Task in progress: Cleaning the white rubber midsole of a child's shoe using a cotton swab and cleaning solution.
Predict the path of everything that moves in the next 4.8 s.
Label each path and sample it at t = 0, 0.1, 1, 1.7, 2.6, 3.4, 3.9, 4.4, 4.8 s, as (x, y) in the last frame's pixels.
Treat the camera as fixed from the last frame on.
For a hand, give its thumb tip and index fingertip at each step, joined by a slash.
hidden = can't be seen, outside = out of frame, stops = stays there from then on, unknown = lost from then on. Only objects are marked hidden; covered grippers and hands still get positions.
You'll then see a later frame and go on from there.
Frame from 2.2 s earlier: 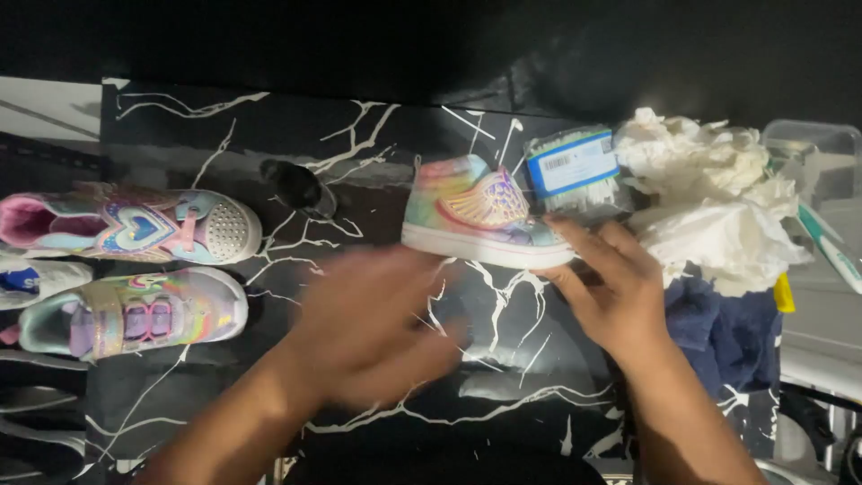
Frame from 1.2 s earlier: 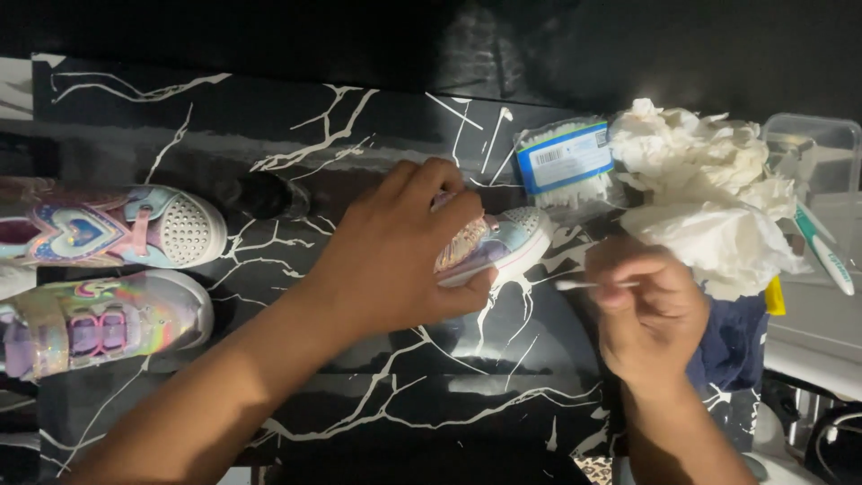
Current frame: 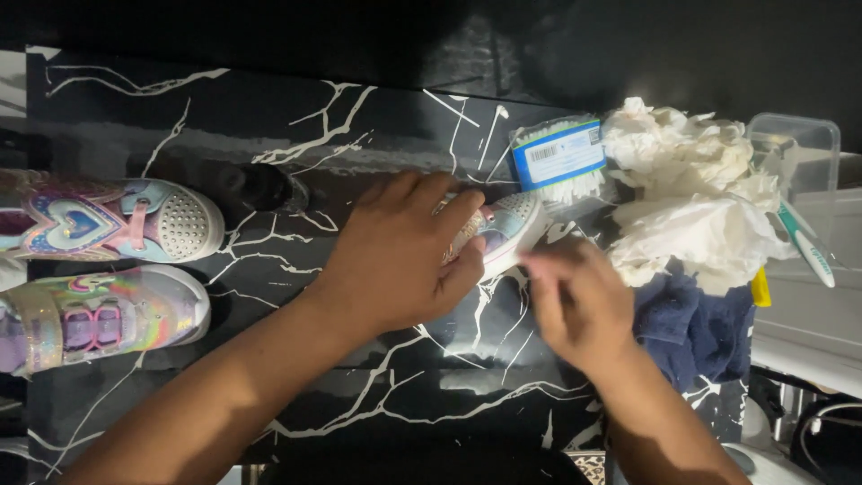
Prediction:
right hand: (541, 272)/(526, 262) (545, 260)/(538, 250) (543, 258)/(530, 244) (509, 282)/(497, 276) (508, 278)/(498, 263) (465, 320)/(455, 309) (515, 282)/(507, 277) (528, 261)/(537, 277) (494, 300)/(484, 286)

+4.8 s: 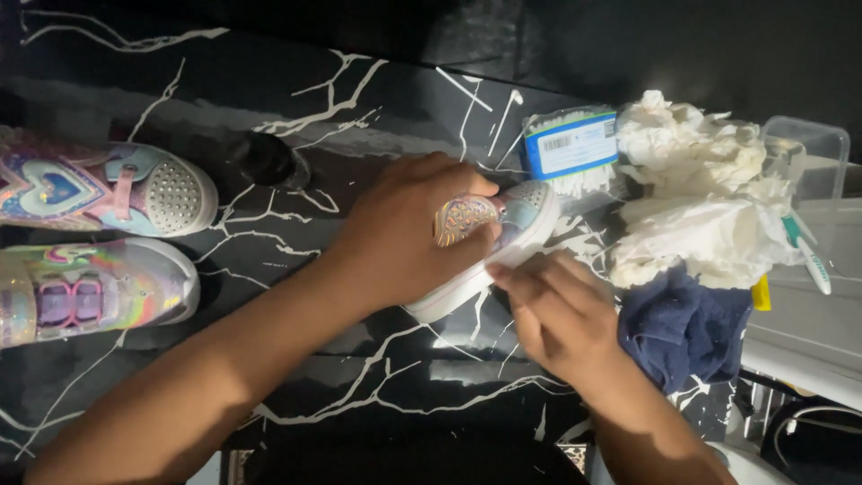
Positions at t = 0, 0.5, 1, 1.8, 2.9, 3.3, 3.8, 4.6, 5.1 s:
left hand: (491, 230)/(491, 198) (495, 233)/(498, 203) (495, 233)/(497, 203) (494, 229)/(493, 201) (499, 220)/(482, 172) (493, 238)/(480, 181) (504, 239)/(476, 187) stops
right hand: (506, 291)/(494, 276) (579, 209)/(559, 193) (579, 211)/(559, 198) (558, 257)/(541, 249) (546, 252)/(533, 236) (499, 293)/(481, 285) (473, 319)/(464, 307) (494, 313)/(487, 294) (492, 305)/(479, 295)

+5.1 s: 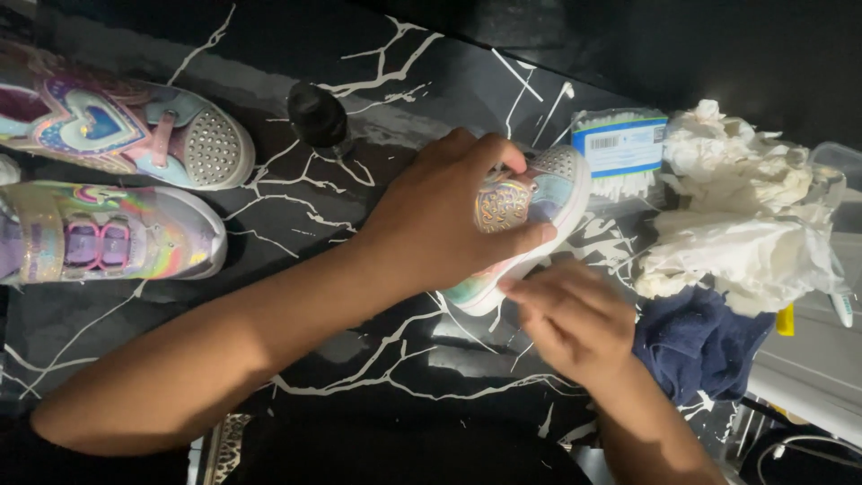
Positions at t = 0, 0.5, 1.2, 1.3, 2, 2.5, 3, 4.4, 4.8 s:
pastel high-top child's sneaker with glitter wing: (508, 218) (508, 220) (506, 239) (510, 249) (508, 251) (508, 250) (508, 248) (528, 271) (535, 273)
white cotton swab: hidden hidden hidden hidden (623, 253) (602, 275) (620, 253) (599, 232) hidden
left hand: (541, 234)/(519, 181) (542, 233)/(520, 182) (532, 270)/(530, 211) (531, 281)/(537, 220) (534, 284)/(535, 223) (538, 284)/(536, 222) (535, 283)/(536, 222) (542, 311)/(551, 223) (548, 303)/(568, 218)
right hand: (523, 301)/(511, 289) (523, 300)/(509, 303) (620, 243)/(604, 236) (629, 246)/(609, 236) (613, 247)/(594, 239) (589, 270)/(589, 280) (605, 244)/(604, 236) (613, 233)/(598, 226) (612, 237)/(592, 228)

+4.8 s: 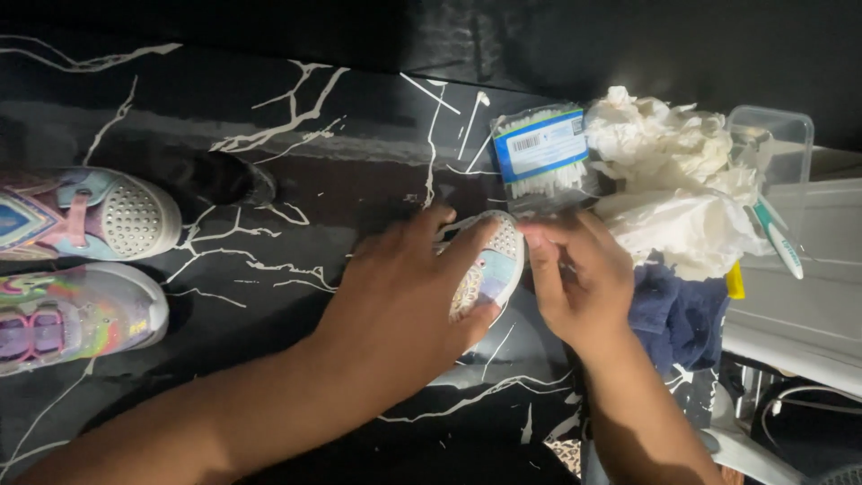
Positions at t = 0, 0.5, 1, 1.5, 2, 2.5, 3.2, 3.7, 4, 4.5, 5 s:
pastel high-top child's sneaker with glitter wing: (471, 283) (466, 281) (466, 283) (463, 283) (458, 281) (445, 260) (446, 261) (429, 258) stops
white cotton swab: hidden hidden hidden (526, 269) (552, 242) (541, 254) (527, 270) (509, 264) (494, 271) hidden hidden
left hand: (491, 310)/(492, 225) (486, 309)/(489, 221) (489, 308)/(491, 223) (489, 309)/(491, 222) (485, 304)/(490, 218) (479, 257)/(483, 196) (479, 260)/(473, 196) (469, 276)/(477, 175) (472, 256)/(475, 175) stops
right hand: (537, 237)/(521, 230) (540, 240)/(528, 231) (528, 252)/(523, 244) (537, 275)/(523, 270) (541, 244)/(532, 233) (517, 269)/(515, 263) (515, 271)/(524, 256) (514, 264)/(510, 253) (503, 280)/(499, 269) (498, 292)/(487, 285) (488, 294)/(483, 281)

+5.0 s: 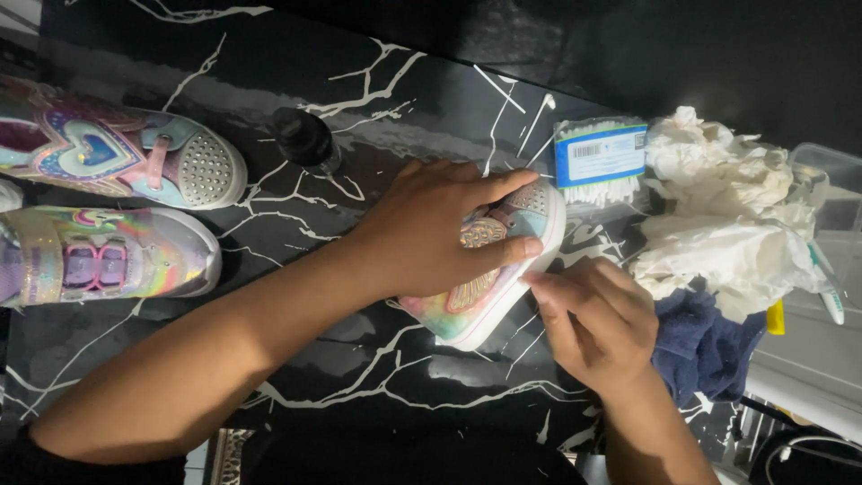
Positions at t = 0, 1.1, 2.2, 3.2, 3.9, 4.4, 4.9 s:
pastel high-top child's sneaker with glitter wing: (483, 245) (482, 245) (483, 247) (480, 247) (482, 247) (478, 248) (466, 273)
left hand: (532, 247)/(539, 172) (533, 246)/(539, 171) (531, 245)/(537, 171) (529, 250)/(537, 175) (527, 249)/(536, 175) (528, 254)/(541, 181) (508, 300)/(526, 245)
right hand: (541, 292)/(537, 279) (562, 283)/(544, 272) (568, 302)/(544, 294) (503, 322)/(490, 330) (496, 343)/(497, 330) (594, 275)/(588, 267) (571, 269)/(560, 266)

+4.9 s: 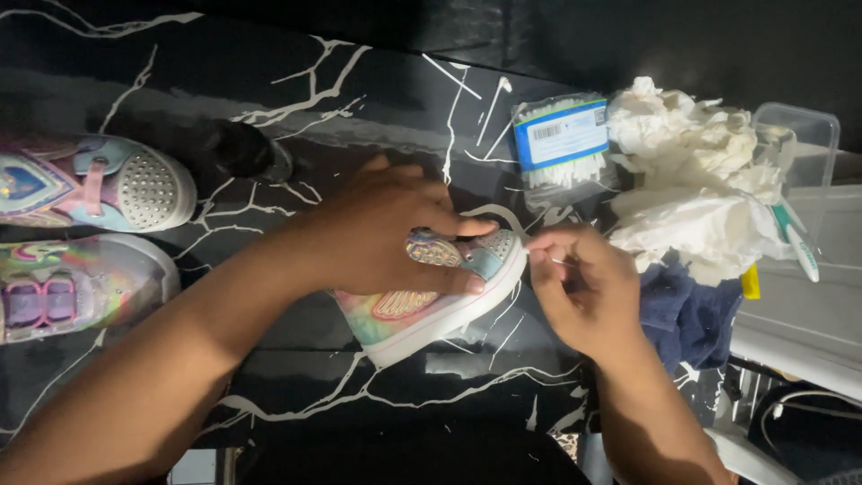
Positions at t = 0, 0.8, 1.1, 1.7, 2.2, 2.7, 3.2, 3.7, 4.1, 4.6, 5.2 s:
pastel high-top child's sneaker with glitter wing: (434, 269) (481, 281) (480, 285) (479, 284) (479, 283) (434, 232) (461, 246) (490, 255) (504, 223) stops
white cotton swab: (548, 259) (541, 242) (550, 253) (545, 247) (531, 239) (585, 219) (591, 219) (594, 217) (579, 276) (554, 270) hidden
left hand: (476, 293)/(494, 234) (508, 309)/(499, 234) (507, 308)/(503, 233) (507, 308)/(505, 234) (505, 309)/(506, 233) (494, 282)/(541, 241) (424, 291)/(467, 194) (520, 359)/(478, 205) (534, 279)/(565, 268) (530, 270)/(546, 274) (544, 288)/(547, 289)
right hand: (541, 255)/(529, 252) (549, 243)/(534, 241) (542, 251)/(529, 248) (542, 243)/(526, 245) (538, 239)/(525, 241) (598, 223)/(585, 217) (604, 222)/(594, 216) (604, 228)/(592, 212) (562, 281)/(568, 261) (548, 285)/(556, 273) (559, 286)/(548, 291)

